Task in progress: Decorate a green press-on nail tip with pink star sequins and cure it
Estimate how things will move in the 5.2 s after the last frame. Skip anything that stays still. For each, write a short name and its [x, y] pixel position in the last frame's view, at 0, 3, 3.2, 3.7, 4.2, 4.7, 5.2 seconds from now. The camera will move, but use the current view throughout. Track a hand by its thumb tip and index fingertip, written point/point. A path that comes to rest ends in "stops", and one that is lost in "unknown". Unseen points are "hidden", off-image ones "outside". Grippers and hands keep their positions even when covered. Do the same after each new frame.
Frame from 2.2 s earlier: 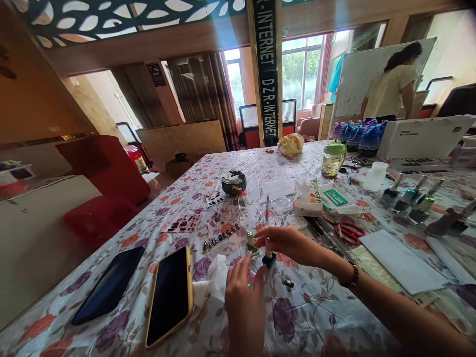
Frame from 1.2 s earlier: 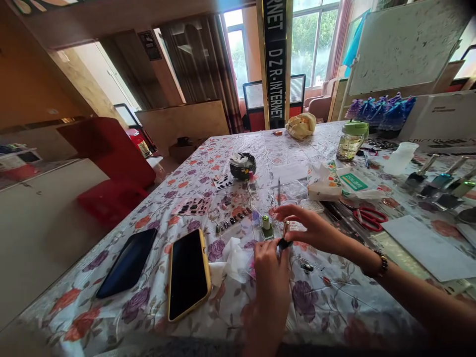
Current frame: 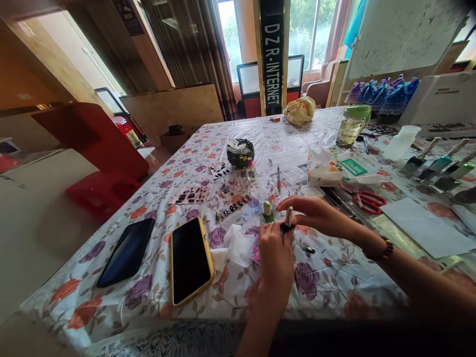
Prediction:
dark nail polish bottle with metallic cap: [287, 222] [435, 183] stops
white handheld UV nail lamp: [466, 217] [380, 200] [350, 205] [314, 217] [311, 224] [327, 215] [334, 220]
right hand: [289, 223]/[282, 216] [385, 204]/[368, 199] [356, 208]/[338, 203] [323, 230]/[307, 220] [320, 248]/[313, 225] [316, 221]/[321, 211] [323, 219]/[330, 216]

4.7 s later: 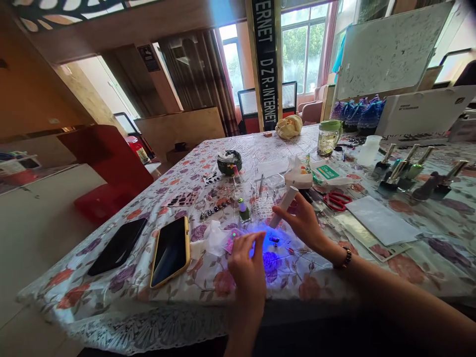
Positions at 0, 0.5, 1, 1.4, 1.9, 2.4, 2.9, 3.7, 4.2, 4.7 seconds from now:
white handheld UV nail lamp: [283, 206] [289, 210] [296, 209] [296, 208] [294, 208] [295, 210] [297, 206] [296, 207] [292, 204] [295, 207]
left hand: [264, 235]/[264, 231] [280, 246]/[275, 244] [280, 245]/[281, 242] [280, 247]/[283, 245] [279, 245]/[281, 243] [277, 243]/[279, 242] [276, 242]/[278, 241] [275, 239]/[274, 236] stops
right hand: [273, 211]/[280, 203] [279, 209]/[287, 207] [285, 204]/[295, 198] [288, 199]/[294, 200] [288, 200]/[294, 199] [287, 200]/[294, 201] [290, 197]/[297, 200] [288, 199]/[293, 200] stops

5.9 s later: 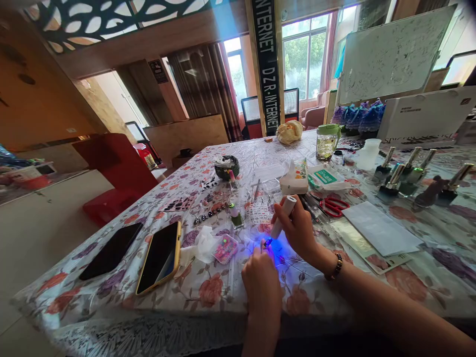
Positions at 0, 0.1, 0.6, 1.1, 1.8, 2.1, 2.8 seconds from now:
left hand: [264, 253]/[268, 258] [265, 252]/[268, 259] [268, 256]/[266, 249] [191, 270]/[178, 256] [181, 290]/[143, 278] [185, 295]/[144, 286] [178, 265]/[155, 250]

